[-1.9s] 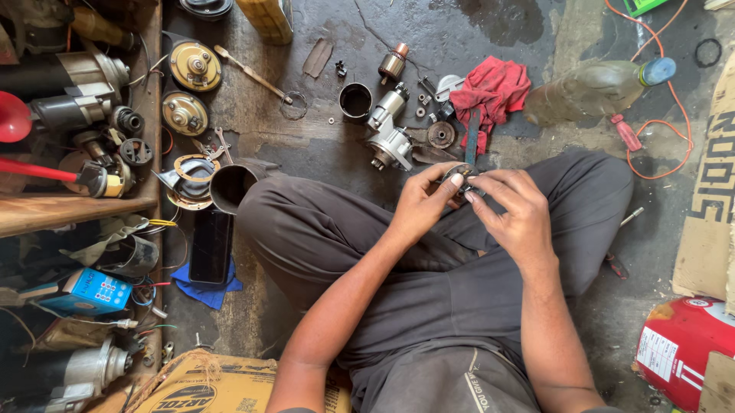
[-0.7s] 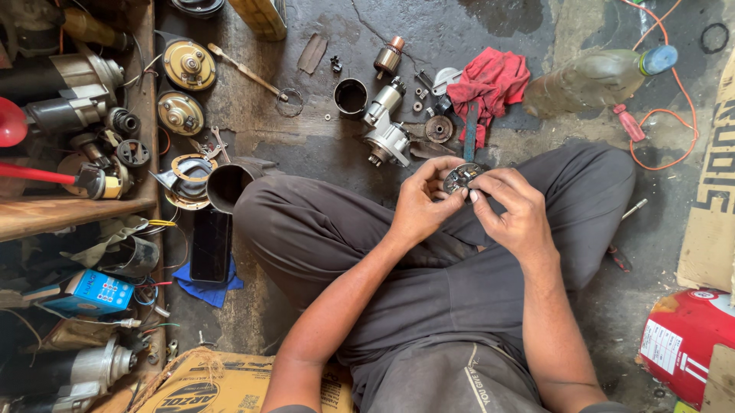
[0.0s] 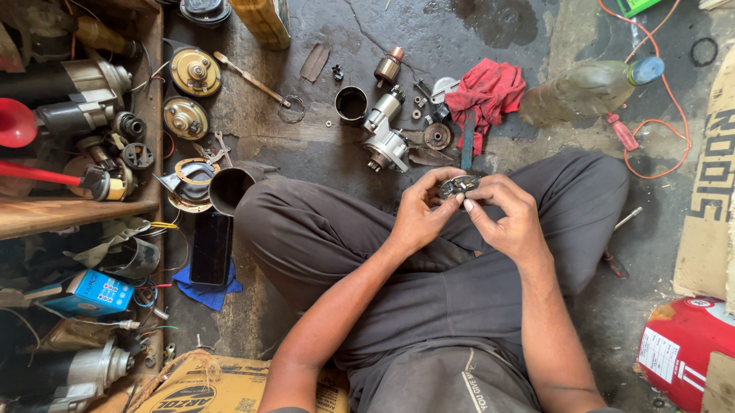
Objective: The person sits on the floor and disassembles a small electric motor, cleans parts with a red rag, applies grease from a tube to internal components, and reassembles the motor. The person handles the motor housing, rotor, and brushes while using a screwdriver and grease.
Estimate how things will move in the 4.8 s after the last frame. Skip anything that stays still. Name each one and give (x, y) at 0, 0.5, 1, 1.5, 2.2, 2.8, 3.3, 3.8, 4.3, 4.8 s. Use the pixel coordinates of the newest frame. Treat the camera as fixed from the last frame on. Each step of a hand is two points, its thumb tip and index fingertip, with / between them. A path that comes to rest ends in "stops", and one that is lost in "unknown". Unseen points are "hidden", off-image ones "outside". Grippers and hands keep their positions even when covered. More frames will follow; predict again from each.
round brush holder plate: (458, 186) (460, 182) (455, 181) (457, 179) (457, 182) (465, 186) (466, 186) (466, 185) (471, 126) (437, 45)
left hand: (462, 198)/(461, 173) (463, 194)/(462, 170) (463, 195)/(462, 168) (460, 194)/(460, 165) (460, 196)/(461, 160) (463, 202)/(464, 162) (464, 201)/(464, 165) (463, 200)/(463, 166) (455, 185)/(442, 139) (429, 166)/(422, 144)
right hand: (467, 200)/(472, 193) (473, 198)/(474, 186) (472, 195)/(475, 187) (470, 192)/(472, 184) (470, 192)/(470, 187) (474, 190)/(476, 187) (471, 189)/(487, 180) (472, 188)/(486, 177) (476, 132)/(488, 118) (432, 40)/(452, 20)

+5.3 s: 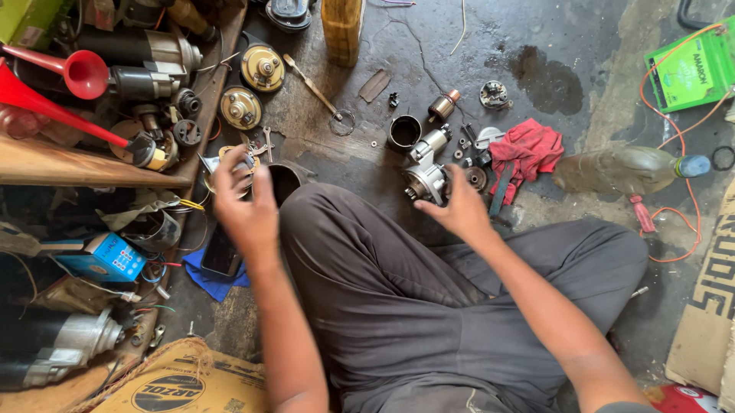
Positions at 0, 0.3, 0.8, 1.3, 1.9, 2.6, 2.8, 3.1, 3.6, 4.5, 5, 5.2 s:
silver starter motor housing with solenoid: (426, 171) (426, 169) (427, 168) (469, 160) (564, 157) (478, 170) (470, 177) (471, 186) (470, 190) (465, 186) stops
wide dark metal cup: (281, 184) (277, 189) (274, 183) (349, 150) (458, 215) (469, 230) (469, 230) (469, 230) (469, 230) hidden hidden hidden
red rag: (526, 151) (526, 151) (526, 151) (526, 151) (526, 151) (526, 151) (526, 151) (526, 151) (526, 151) (492, 214) (481, 210) (490, 223)
left hand: (261, 167)/(241, 148) (292, 212)/(248, 170) (297, 192)/(256, 159) (372, 182)/(319, 122) (457, 234)/(445, 185) (489, 154)/(479, 121) (479, 174)/(471, 152) (469, 195)/(479, 168) (467, 202)/(479, 165) (471, 213)/(481, 181) stops
right hand: (419, 203)/(449, 164) (425, 202)/(447, 161) (431, 202)/(449, 170) (494, 172)/(483, 171) (583, 190)/(559, 185) (502, 208)/(519, 181) (492, 214)/(517, 176) (483, 229)/(514, 181) (513, 205)/(527, 177) (509, 211)/(514, 206) (480, 221)/(489, 200) (499, 208)/(503, 196)

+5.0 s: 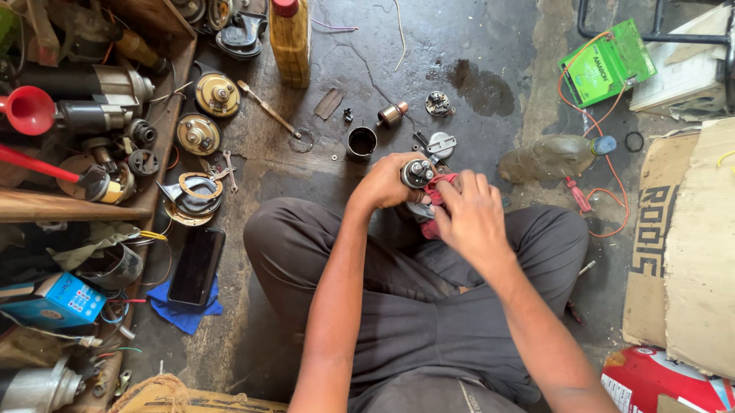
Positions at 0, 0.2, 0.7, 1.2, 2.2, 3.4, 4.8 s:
red rag: (438, 202) (447, 213) (464, 211) (447, 201) (453, 208) stops
red-handled screwdriver: (578, 196) (578, 196) (578, 196) (578, 196) (578, 196) (701, 171) (492, 189)
left hand: (428, 205)/(428, 174) (426, 205)/(431, 175) (426, 203)/(430, 175) (431, 197)/(414, 153) (436, 195)/(407, 158) (437, 196)/(407, 159) (444, 213)/(403, 163)
right hand: (437, 211)/(442, 190) (452, 196)/(454, 185) (461, 190)/(470, 180) (439, 187)/(455, 172) (484, 208)/(483, 199) (713, 199)/(734, 197) (497, 190)/(504, 160)

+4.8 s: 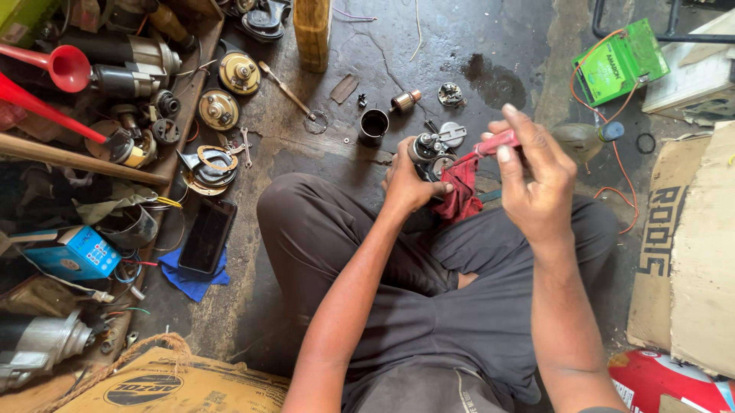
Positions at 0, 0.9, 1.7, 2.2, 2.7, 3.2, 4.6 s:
red-handled screwdriver: (496, 145) (507, 111) (500, 122) (499, 127) (531, 117) (505, 103) (536, 107)
left hand: (451, 189)/(413, 139) (434, 187)/(415, 136) (443, 185)/(419, 134) stops
right hand: (501, 143)/(508, 110) (514, 117)/(516, 99) (529, 113)/(492, 136) (529, 116)/(492, 136) (557, 107)/(514, 131) (505, 122)/(507, 95) (516, 125)/(525, 93)

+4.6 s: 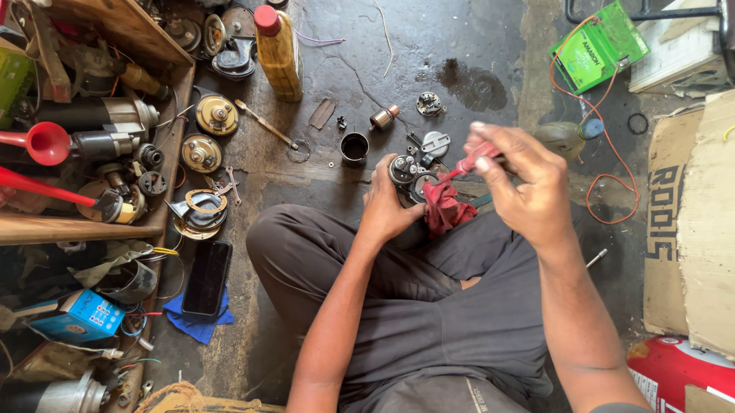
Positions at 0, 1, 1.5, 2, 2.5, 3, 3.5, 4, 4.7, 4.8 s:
red rag: (446, 209) (440, 208) (440, 207) (440, 207) (419, 235) (430, 226) (483, 197) stops
red-handled screwdriver: (478, 157) (478, 161) (484, 157) (491, 161) (466, 219) (473, 247) (586, 208) (449, 183) stops
left hand: (425, 207)/(390, 153) (418, 198)/(395, 155) (413, 185)/(399, 157) (414, 185)/(401, 157) (415, 186)/(400, 157) (414, 188)/(396, 159) (353, 158)/(353, 164) (346, 153)/(344, 161) (357, 158)/(355, 172) (356, 164)/(352, 179)
right hand: (476, 157)/(479, 127) (483, 161)/(481, 126) (518, 141)/(491, 148) (526, 132)/(479, 168) (448, 216)/(453, 206) (412, 244)/(412, 241) (517, 205)/(513, 190) (453, 187)/(444, 172) stops

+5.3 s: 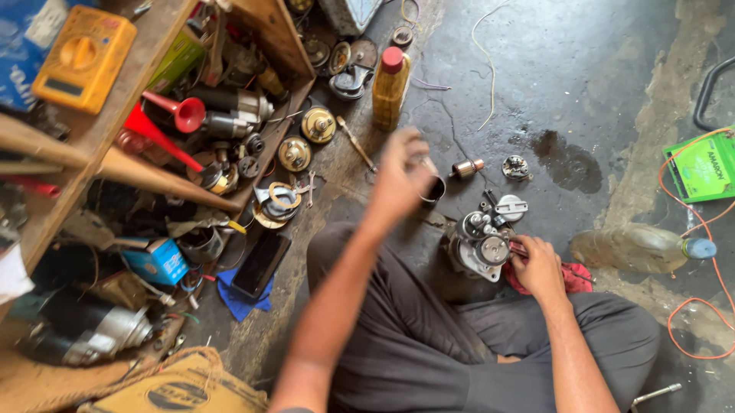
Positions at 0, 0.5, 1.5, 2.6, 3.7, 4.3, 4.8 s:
red rag: (559, 278) (559, 278) (559, 278) (559, 278) (559, 278) (531, 258) (569, 296)
red-handled screwdriver: (518, 249) (519, 237) (520, 240) hidden hidden hidden (581, 220)
yellow and white grease pouch: hidden hidden hidden (658, 317) (513, 268) (480, 257) (525, 314)
left hand: (424, 161)/(415, 131) outside outside (555, 341)/(548, 295) (492, 243)/(531, 240) (438, 202)/(518, 223) (529, 239)/(572, 245)
right hand: (513, 257)/(514, 238) (513, 248)/(522, 231) (507, 245)/(516, 231) (624, 357)/(643, 343) (528, 310)/(519, 297) (550, 253)/(556, 234) (573, 281)/(587, 255)

